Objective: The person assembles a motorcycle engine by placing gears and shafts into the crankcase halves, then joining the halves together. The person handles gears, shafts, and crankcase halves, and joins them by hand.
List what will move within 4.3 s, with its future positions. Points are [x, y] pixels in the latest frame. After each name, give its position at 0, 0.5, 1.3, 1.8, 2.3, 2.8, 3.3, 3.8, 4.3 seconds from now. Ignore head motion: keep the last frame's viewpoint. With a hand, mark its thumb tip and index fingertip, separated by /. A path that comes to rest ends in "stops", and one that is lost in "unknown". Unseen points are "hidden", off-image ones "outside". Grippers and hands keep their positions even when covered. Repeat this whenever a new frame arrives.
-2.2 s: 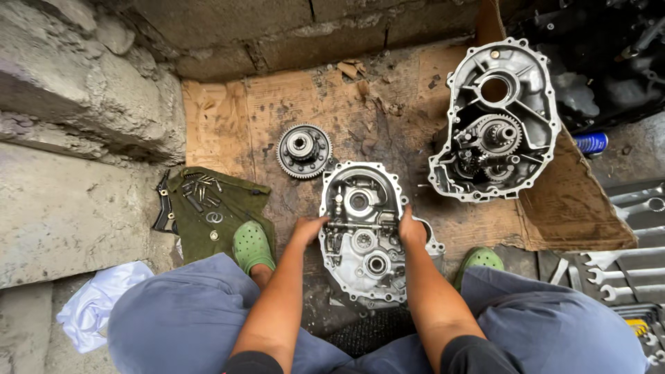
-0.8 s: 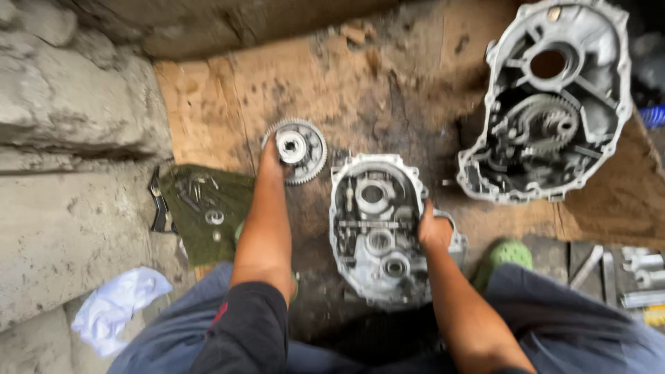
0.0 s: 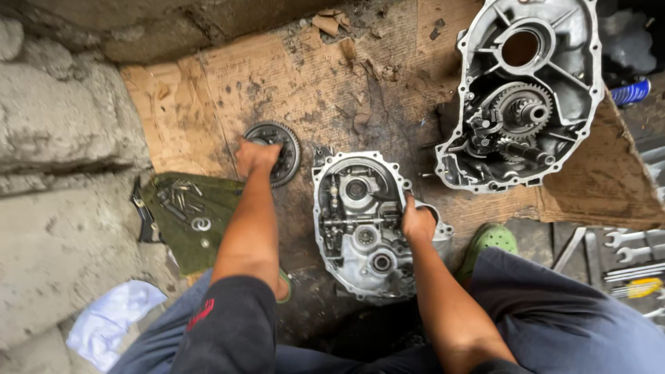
large ring gear with bearing hub: [270, 153] [224, 160] stops
silver crankcase half with bearings: [368, 226] [358, 214] [358, 211] [356, 210] [357, 215] [340, 212] [330, 201] [332, 191] [328, 198]
left hand: [280, 144]/[238, 138] [242, 154]/[193, 134] [294, 221]/[314, 214] [316, 222]/[311, 225] [309, 205]/[300, 223] [292, 214]/[285, 240] [282, 192]/[272, 221] [285, 186]/[279, 212] [262, 177]/[256, 185]
right hand: [409, 193]/[415, 218] [389, 172]/[406, 195] [387, 167]/[404, 189] [385, 168]/[399, 191] [379, 168]/[399, 183] [359, 172]/[383, 184] [361, 162]/[370, 179] [355, 149]/[364, 174] [350, 164]/[370, 148]

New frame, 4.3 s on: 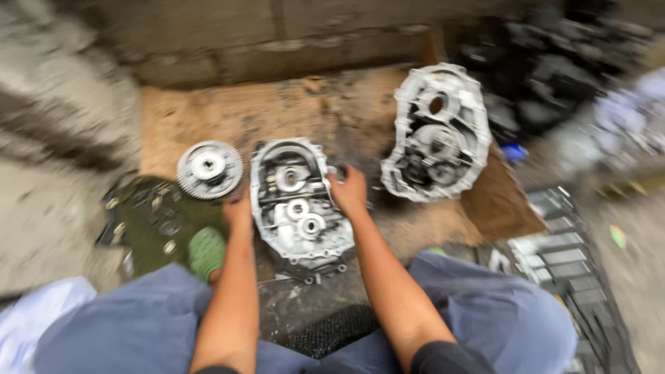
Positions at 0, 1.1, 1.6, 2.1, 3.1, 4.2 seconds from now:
silver crankcase half with gear shafts: [439, 135] [428, 146] [423, 153] [393, 155] [389, 161] [413, 172]
left hand: [248, 181]/[240, 190] [407, 48]/[391, 62] [410, 70]/[398, 87] [343, 98]/[342, 114] [331, 112]/[331, 124] [203, 163]/[162, 153]
right hand: [325, 169]/[340, 163] [464, 195]/[460, 192] [468, 197]/[460, 194] [464, 159]/[447, 161] [461, 155]/[446, 158] [475, 212]/[466, 213]

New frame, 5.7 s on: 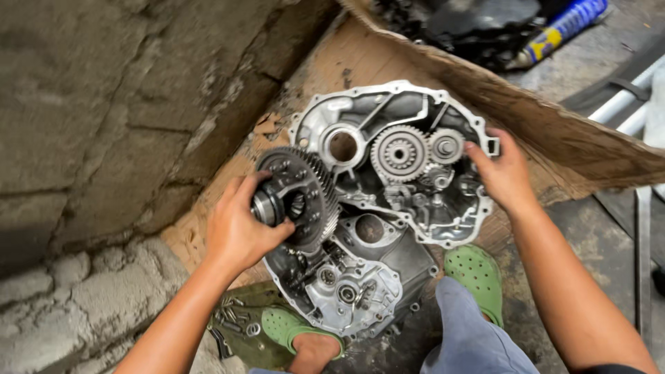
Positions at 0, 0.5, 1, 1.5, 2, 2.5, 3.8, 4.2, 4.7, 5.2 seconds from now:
large ring gear with bearing hub: [292, 201] [345, 154] [351, 143] [349, 144] [335, 143] [333, 141] [335, 142] [333, 146] [340, 145] [333, 141]
silver crankcase half with gear shafts: [395, 159] [391, 160] [393, 159] [397, 159] [389, 155] [400, 152] [400, 150] [405, 144] [406, 145] [397, 147]
left hand: [289, 225]/[268, 175] [338, 179]/[330, 126] [341, 173]/[336, 118] [343, 170]/[344, 120] [334, 163]/[333, 119] [345, 156]/[340, 113] [353, 155]/[351, 113] [359, 149]/[348, 110] [364, 145]/[348, 117] [351, 144]/[327, 98]
right hand: [469, 149]/[482, 136] [467, 153]/[478, 133] [467, 153]/[476, 133] [468, 152]/[477, 132] [457, 144]/[460, 126] [470, 144]/[471, 127] [476, 144]/[478, 126] [479, 145]/[479, 127] [476, 143]/[474, 125] [467, 140]/[470, 123]

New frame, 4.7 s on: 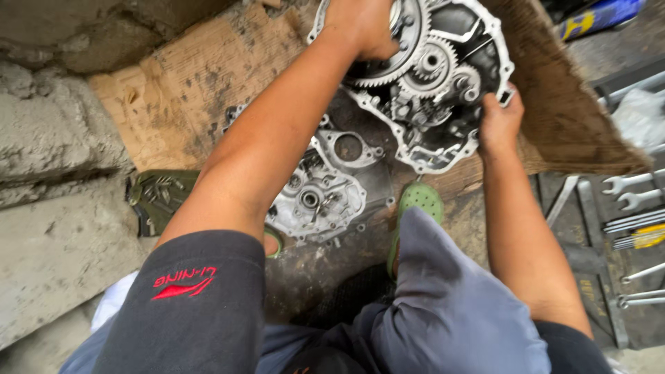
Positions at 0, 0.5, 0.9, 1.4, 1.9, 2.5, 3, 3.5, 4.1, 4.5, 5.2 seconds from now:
large ring gear with bearing hub: [380, 29] [382, 18] [390, 11] outside outside [337, 47] [454, 16] [475, 17] [480, 37] [465, 27] [468, 26]
silver crankcase half with gear shafts: [421, 71] [413, 68] [412, 69] [430, 55] [421, 56] [389, 78] [451, 78] [462, 81] [470, 92] [456, 85] [459, 88]
left hand: [391, 47]/[387, 8] [388, 35]/outside [399, 28]/outside [438, 3]/outside [368, 81]/[363, 92] [361, 119]/[383, 137] [397, 99]/[393, 101] [399, 89]/[393, 86] [413, 120]/[407, 111] [393, 105]/[391, 103] outside
right hand: [487, 92]/[491, 75] [482, 86]/[490, 71] [478, 100]/[488, 88] [452, 126]/[472, 123] [453, 125]/[478, 119] [454, 75]/[480, 45] [465, 158]/[478, 145] [453, 163]/[469, 157] [541, 124]/[540, 123] [519, 128]/[525, 127] outside

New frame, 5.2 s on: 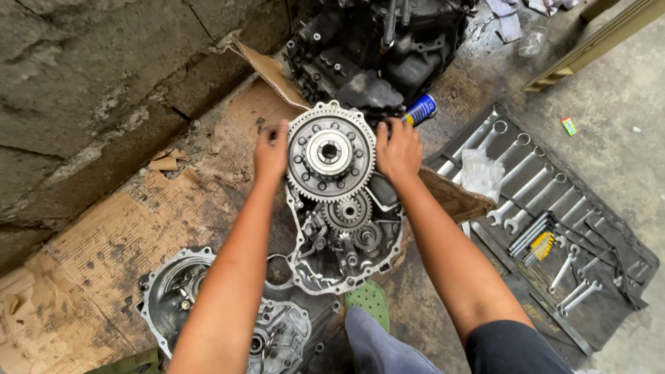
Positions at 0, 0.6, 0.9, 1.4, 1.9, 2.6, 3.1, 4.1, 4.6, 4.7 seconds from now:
large ring gear with bearing hub: [329, 155] [333, 153] [332, 159] [319, 157] [321, 153] [323, 162] [321, 155] [318, 164] stops
left hand: [284, 124]/[277, 130] [301, 121]/[283, 133] [293, 134]/[286, 141] [281, 136]/[272, 150] [283, 132]/[272, 148] [288, 138]/[269, 146] [288, 135]/[267, 147] [276, 147]/[259, 157] [248, 155]/[274, 152] [243, 162]/[272, 160]
right hand: [381, 126]/[388, 119] [383, 124]/[386, 132] [379, 124]/[382, 135] [369, 120]/[374, 130] [367, 114]/[372, 127] [398, 231]/[399, 225] [391, 244]/[401, 230] [400, 245]/[426, 231] [348, 251]/[359, 257] [347, 255]/[364, 261]

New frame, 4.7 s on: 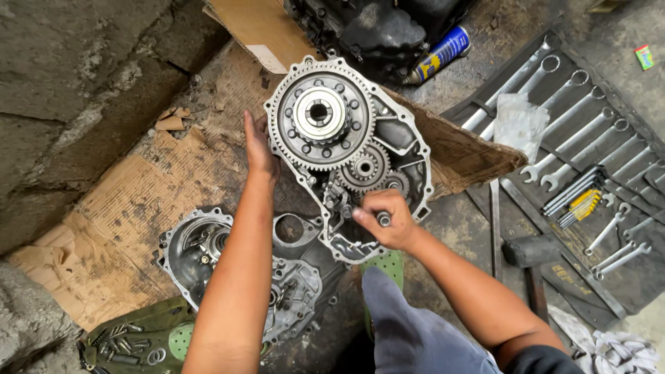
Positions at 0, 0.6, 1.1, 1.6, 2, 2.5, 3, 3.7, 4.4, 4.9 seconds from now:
large ring gear with bearing hub: [322, 116] [320, 116] [320, 121] [321, 125] [318, 129] [307, 127] stops
silver crankcase half with bearings: [245, 275] [245, 275] [245, 275] [245, 275] [245, 275] [245, 275] [245, 275] [228, 296] [199, 362] outside
left hand: [246, 115]/[279, 112] [298, 202]/[308, 194] [298, 201]/[310, 196] [298, 200]/[309, 197] [301, 198]/[308, 202] [138, 297]/[140, 288] outside outside outside outside
right hand: [355, 214]/[375, 220] [356, 205]/[371, 219] [358, 227]/[375, 227] [367, 240]/[390, 227] [376, 232]/[384, 224] [380, 222]/[381, 200] [250, 334]/[246, 314] [303, 263]/[300, 254] [287, 273]/[290, 251] [303, 267]/[299, 246]

